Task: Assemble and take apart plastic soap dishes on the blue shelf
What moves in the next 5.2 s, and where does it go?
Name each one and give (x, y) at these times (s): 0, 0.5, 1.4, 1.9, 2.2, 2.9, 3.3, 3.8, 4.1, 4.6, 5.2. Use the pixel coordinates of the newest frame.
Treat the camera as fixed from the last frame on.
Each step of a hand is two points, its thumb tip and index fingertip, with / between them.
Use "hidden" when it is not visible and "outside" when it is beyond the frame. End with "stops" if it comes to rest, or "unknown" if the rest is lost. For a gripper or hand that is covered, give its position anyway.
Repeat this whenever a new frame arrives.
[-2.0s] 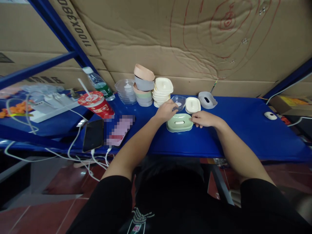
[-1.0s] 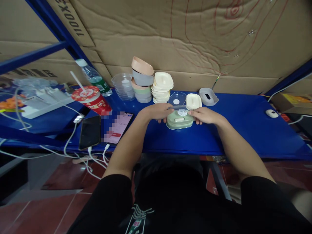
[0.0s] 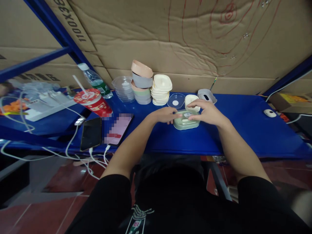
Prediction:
green soap dish: (186, 121) (218, 119) (244, 108) stops
clear plastic lid: (186, 117) (218, 115) (246, 105) stops
cream soap dish base: (192, 102) (192, 102) (189, 115) (188, 121) (184, 123) hidden hidden hidden hidden hidden hidden
grey slotted soap tray: (207, 97) (207, 97) (207, 97) (205, 97) (202, 92) (186, 122) (182, 122) (184, 122) stops
clear plastic lid: (176, 101) (176, 101) (176, 101) (176, 101) (176, 101) (176, 101) (177, 100) (189, 99) (187, 105) (185, 117) (186, 116)
left hand: (181, 116)/(179, 118) (180, 112)/(179, 105) (177, 108)/(178, 103) (190, 130)/(189, 124) (193, 121)/(193, 109) (187, 135)/(184, 111) (176, 107)/(178, 104) (180, 102)/(179, 94) (178, 99)/(178, 92) (179, 112)/(178, 113) (180, 111)/(175, 113)
right hand: (187, 119)/(186, 110) (214, 116)/(214, 111) (192, 116)/(202, 118) (202, 107)/(202, 102) (209, 94)/(212, 96) (187, 115)/(189, 116) (187, 113)/(188, 114) (193, 102)/(197, 93) (196, 102)/(199, 114) (191, 119)/(200, 124) (193, 120)/(200, 123)

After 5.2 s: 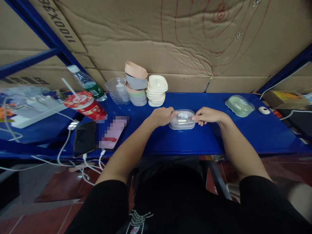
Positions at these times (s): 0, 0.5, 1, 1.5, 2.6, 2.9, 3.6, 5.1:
grey slotted soap tray: (182, 122) (180, 122) (179, 119) (210, 99) (219, 100) stops
clear plastic lid: (182, 117) (180, 117) (180, 114) (210, 96) (220, 97) stops
cream soap dish base: (158, 83) (158, 83) (158, 83) (157, 83) (176, 116) (176, 116) (176, 117) (177, 121)
pink slotted soap tray: (136, 70) (136, 70) (136, 70) (136, 70) (136, 70) (137, 70) (135, 67) (180, 109)
left hand: (176, 112)/(172, 114) (177, 110)/(171, 113) (175, 108)/(171, 113) (169, 100)/(165, 90) (166, 96)/(165, 91) (145, 82)/(134, 63) (142, 81)/(140, 79) (171, 106)/(166, 105)
right hand: (189, 121)/(197, 123) (189, 122)/(196, 117) (187, 118)/(185, 106) (203, 102)/(208, 93) (182, 119)/(179, 115) (182, 120)/(178, 115) (182, 120)/(178, 115) (188, 102)/(194, 112)

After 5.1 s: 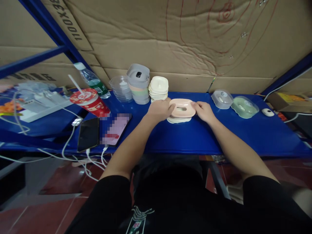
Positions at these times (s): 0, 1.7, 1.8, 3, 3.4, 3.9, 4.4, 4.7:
pink slotted soap tray: (182, 109) (179, 115) (179, 115) (180, 117) (182, 113) (201, 96) stops
clear plastic lid: (121, 84) (148, 61) (168, 75) (181, 112) (183, 108) (203, 94) stops
cream soap dish base: (159, 84) (159, 84) (159, 84) (159, 84) (159, 84) (160, 85) (181, 108) (176, 111)
left hand: (173, 105)/(169, 104) (138, 76)/(138, 71) (154, 80)/(153, 77) (173, 108)/(171, 112) (174, 102)/(171, 104) (166, 99)/(162, 89) (178, 114)/(174, 110) (167, 94)/(164, 91)
right hand: (191, 102)/(196, 111) (194, 100)/(193, 98) (197, 98)/(194, 95) (186, 111)/(190, 109) (187, 111)/(185, 103) (191, 105)/(196, 96) (188, 112)/(189, 97) (186, 119)/(183, 111)

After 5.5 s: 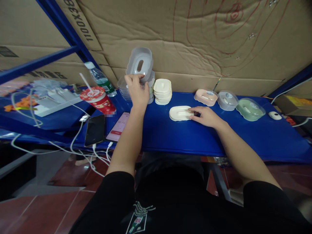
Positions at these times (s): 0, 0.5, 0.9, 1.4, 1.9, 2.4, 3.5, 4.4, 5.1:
grey slotted soap tray: (139, 64) (187, 98) (182, 112) (181, 112) (181, 112) (181, 112) (182, 113) (184, 113) (187, 113)
clear plastic lid: (128, 84) (128, 84) (128, 84) (128, 84) (126, 85) (127, 56) (182, 107) (183, 107) (186, 108)
left hand: (147, 83)/(143, 76) (177, 94)/(175, 84) (174, 107)/(171, 109) (122, 78)/(123, 72) (133, 86)/(130, 86) (149, 72)/(146, 74) (174, 102)/(170, 107) (175, 101)/(172, 107) (179, 101)/(179, 108)
right hand: (189, 117)/(186, 111) (197, 103)/(198, 94) (189, 110)/(194, 118) (189, 108)/(195, 117) (189, 109)/(195, 117) (192, 104)/(194, 109) (190, 106)/(195, 117) (192, 102)/(197, 115) (186, 114)/(184, 109)

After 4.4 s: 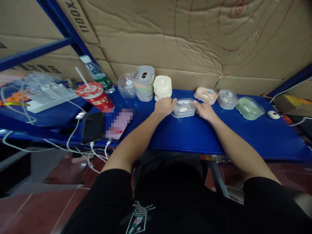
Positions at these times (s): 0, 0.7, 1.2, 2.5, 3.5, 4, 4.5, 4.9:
grey slotted soap tray: (184, 110) (188, 111) (204, 102) (210, 105) stops
clear plastic lid: (184, 105) (187, 106) (205, 99) (210, 101) stops
cream soap dish base: (162, 84) (162, 84) (162, 84) (162, 85) (189, 101) (182, 117) stops
grey slotted soap tray: (144, 75) (144, 75) (144, 75) (144, 75) (144, 75) (144, 76) (151, 65) (186, 99)
left hand: (175, 99)/(172, 105) (179, 98)/(179, 106) (168, 95)/(164, 87) (165, 93)/(163, 91) (180, 95)/(177, 98) (151, 85)/(146, 78) (152, 84)/(148, 77) (174, 94)/(172, 90)
right hand: (192, 100)/(197, 113) (186, 112)/(184, 107) (197, 104)/(200, 97) (190, 109)/(191, 99) (196, 102)/(197, 97) (186, 112)/(186, 107) (186, 111)/(186, 104) (199, 99)/(198, 95)

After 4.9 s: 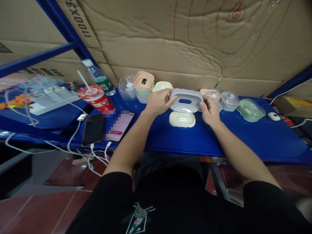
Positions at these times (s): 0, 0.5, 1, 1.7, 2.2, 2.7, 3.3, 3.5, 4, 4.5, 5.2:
grey slotted soap tray: (186, 101) (182, 118) (181, 118) (180, 117) (179, 118) (179, 118) (179, 119) (179, 119) (180, 119) (208, 122) (227, 124)
clear plastic lid: (127, 85) (127, 85) (127, 85) (127, 85) (129, 87) (123, 63) (182, 104) (180, 112) (181, 114) (208, 118) (229, 120)
left hand: (174, 96)/(172, 92) (176, 113)/(173, 114) (128, 77)/(128, 75) (133, 91)/(132, 88) (131, 92)/(129, 86) (128, 73)/(126, 72) (175, 96)/(174, 101) (174, 103)/(169, 112) (174, 108)/(170, 115) (189, 104)/(189, 110) (165, 98)/(161, 91)
right hand: (199, 101)/(198, 97) (190, 112)/(195, 119) (187, 112)/(195, 120) (187, 113)/(194, 120) (185, 115)/(193, 120) (188, 111)/(190, 112) (191, 105)/(194, 115) (187, 109)/(194, 120) (187, 110)/(195, 121) (177, 128)/(182, 129) (205, 107)/(204, 105)

